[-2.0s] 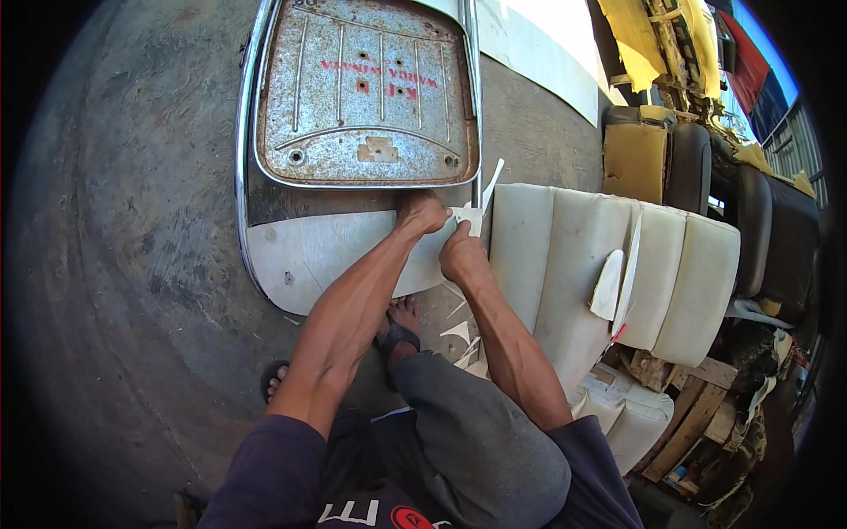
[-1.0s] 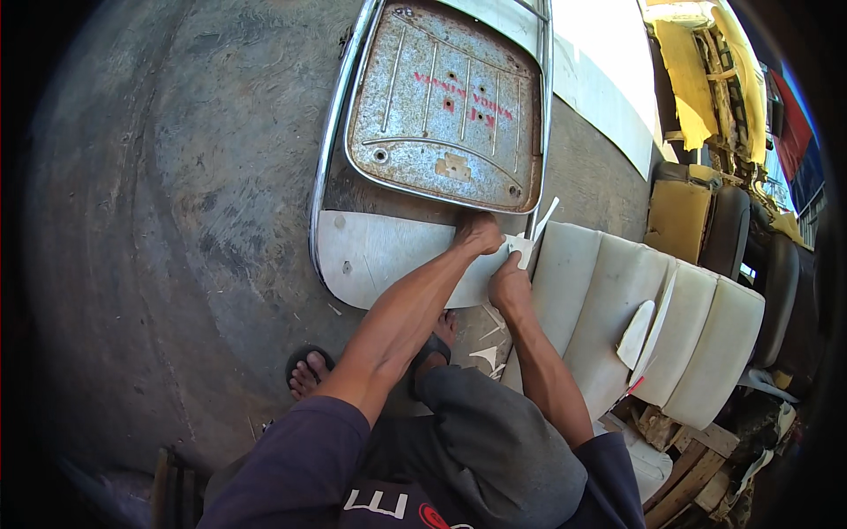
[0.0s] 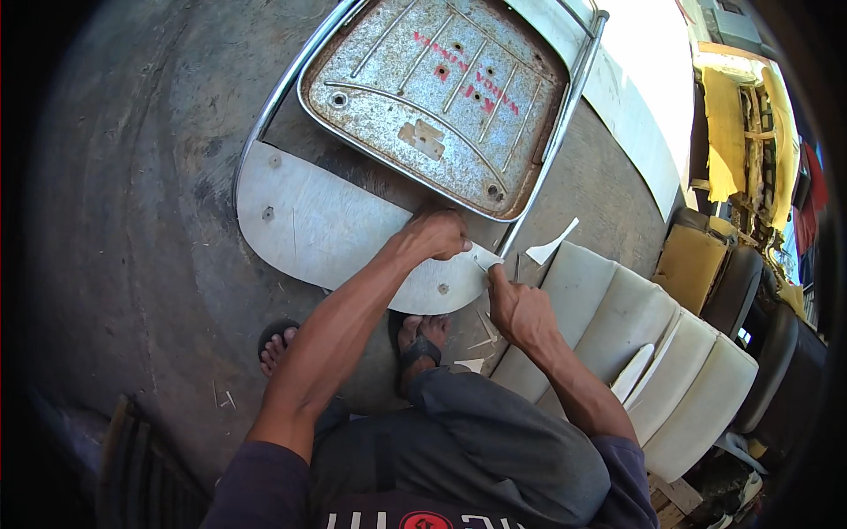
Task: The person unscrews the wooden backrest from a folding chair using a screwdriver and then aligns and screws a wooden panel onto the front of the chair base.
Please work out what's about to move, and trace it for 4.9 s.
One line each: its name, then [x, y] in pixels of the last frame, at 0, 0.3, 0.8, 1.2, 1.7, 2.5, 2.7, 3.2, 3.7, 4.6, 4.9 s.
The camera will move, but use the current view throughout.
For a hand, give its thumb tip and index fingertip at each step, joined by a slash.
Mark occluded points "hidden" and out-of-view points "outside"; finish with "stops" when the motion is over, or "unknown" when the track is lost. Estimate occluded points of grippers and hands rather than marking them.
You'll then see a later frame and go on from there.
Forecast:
utility knife: [498, 271] [492, 265] [491, 263] [489, 263] [487, 263] [488, 256] stops
right hand: [494, 288]/[498, 278] [499, 284]/[497, 271] [498, 283]/[495, 266] [497, 280]/[495, 269] [489, 272]/[493, 270] [501, 269]/[500, 256] [504, 271]/[500, 257] [497, 268]/[498, 262] [497, 267]/[501, 261] [505, 267]/[507, 263] [494, 260]/[504, 261]

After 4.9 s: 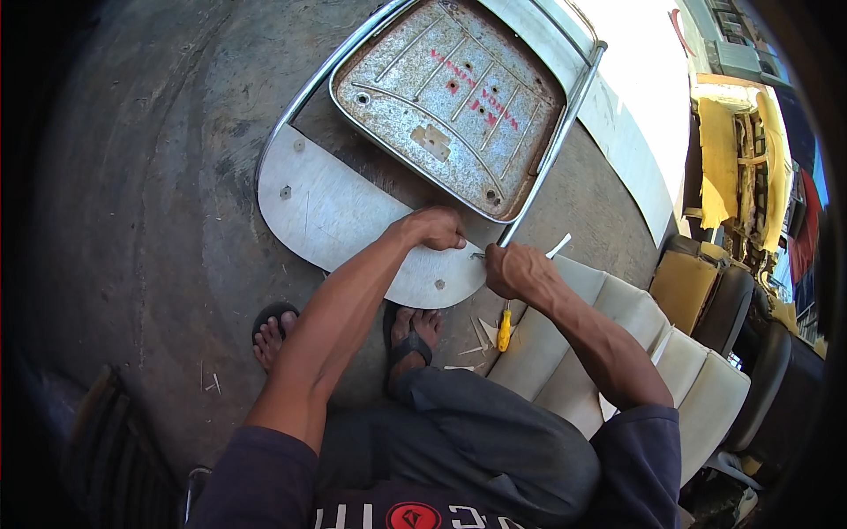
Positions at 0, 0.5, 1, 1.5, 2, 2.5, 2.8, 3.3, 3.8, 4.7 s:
utility knife: [486, 258] [485, 262] [488, 263] [487, 264] [486, 261] [491, 261] [510, 271] [522, 277] [492, 278] [488, 270]
left hand: [463, 246]/[460, 240] [463, 240]/[467, 237] [460, 243]/[464, 237] [461, 243]/[465, 237] [460, 244]/[465, 239] [467, 245]/[471, 237] [467, 261]/[471, 253] [472, 267]/[472, 260] [458, 245]/[461, 227] [454, 258]/[467, 242]
right hand: [493, 262]/[502, 265] [490, 263]/[492, 267] [495, 265]/[504, 275] [496, 267]/[505, 273] [486, 266]/[496, 266] [494, 269]/[503, 274] [507, 276]/[514, 286] [520, 282]/[522, 291] [493, 282]/[500, 291] [489, 283]/[495, 284]

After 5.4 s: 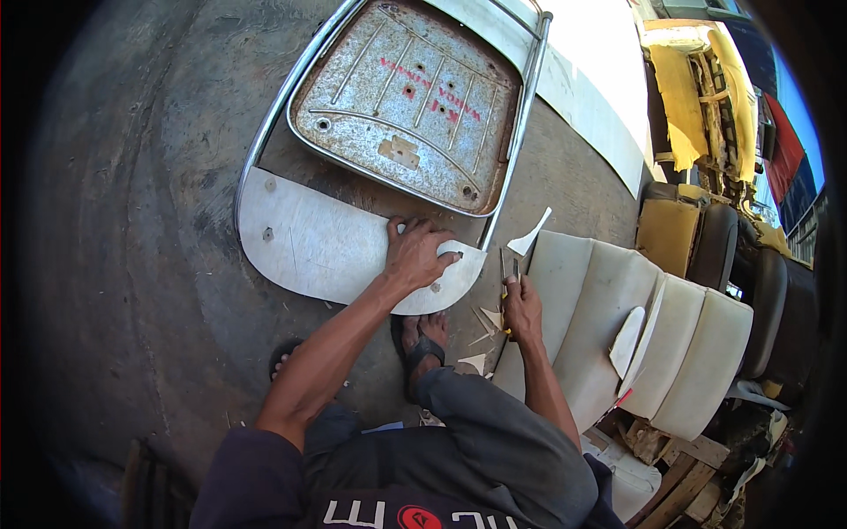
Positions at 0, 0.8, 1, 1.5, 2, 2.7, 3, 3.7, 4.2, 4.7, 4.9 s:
rusty metal folding chair: [396, 142] [393, 145] [403, 142] [409, 132] [413, 131] stops
white curved wooden backrest panel: [352, 250] [355, 251] [365, 250] [396, 255] stops
utility knife: [516, 271] [486, 272] [505, 260] [365, 222] [320, 209] [339, 245] [336, 253] [333, 212] [326, 207] [356, 251] [340, 283]
left hand: [453, 257]/[449, 238] [260, 232]/[251, 214] [278, 235]/[270, 221] [303, 241]/[302, 225] [297, 217]/[310, 214] [295, 211]/[310, 214] [292, 216]/[311, 214] stops
right hand: [511, 278]/[508, 287] [474, 276]/[469, 269] [486, 267]/[487, 258] [349, 229]/[360, 226] [313, 217]/[325, 204] [324, 261]/[329, 240] [323, 264]/[326, 250] [318, 215]/[333, 212] [319, 220]/[320, 203] [332, 274]/[347, 267] [324, 303]/[340, 280]

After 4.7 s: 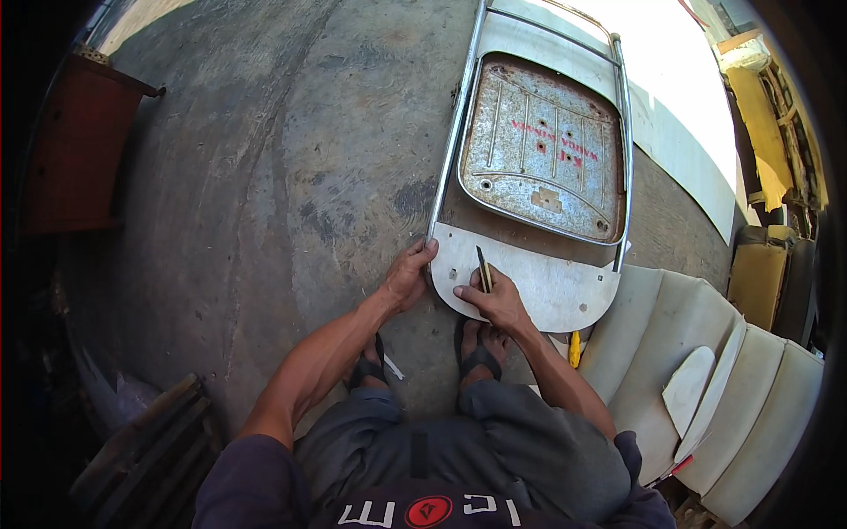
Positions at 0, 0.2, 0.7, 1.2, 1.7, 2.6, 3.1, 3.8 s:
utility knife: [484, 272] [466, 298] [465, 300] [476, 232] [479, 225] [468, 282] [459, 285] [468, 288]
left hand: [435, 239]/[449, 240] [434, 239]/[448, 239] [431, 242]/[446, 239] [434, 251]/[444, 241] [434, 252]/[443, 242] [434, 258]/[438, 255] [434, 266]/[442, 266] [446, 286]/[440, 276]
right hand: [462, 290]/[475, 285] [450, 314]/[467, 296] [445, 312]/[465, 298] [458, 243]/[467, 232] [459, 238]/[467, 237] [463, 292]/[470, 282] [459, 290]/[461, 274] [470, 301]/[472, 292]

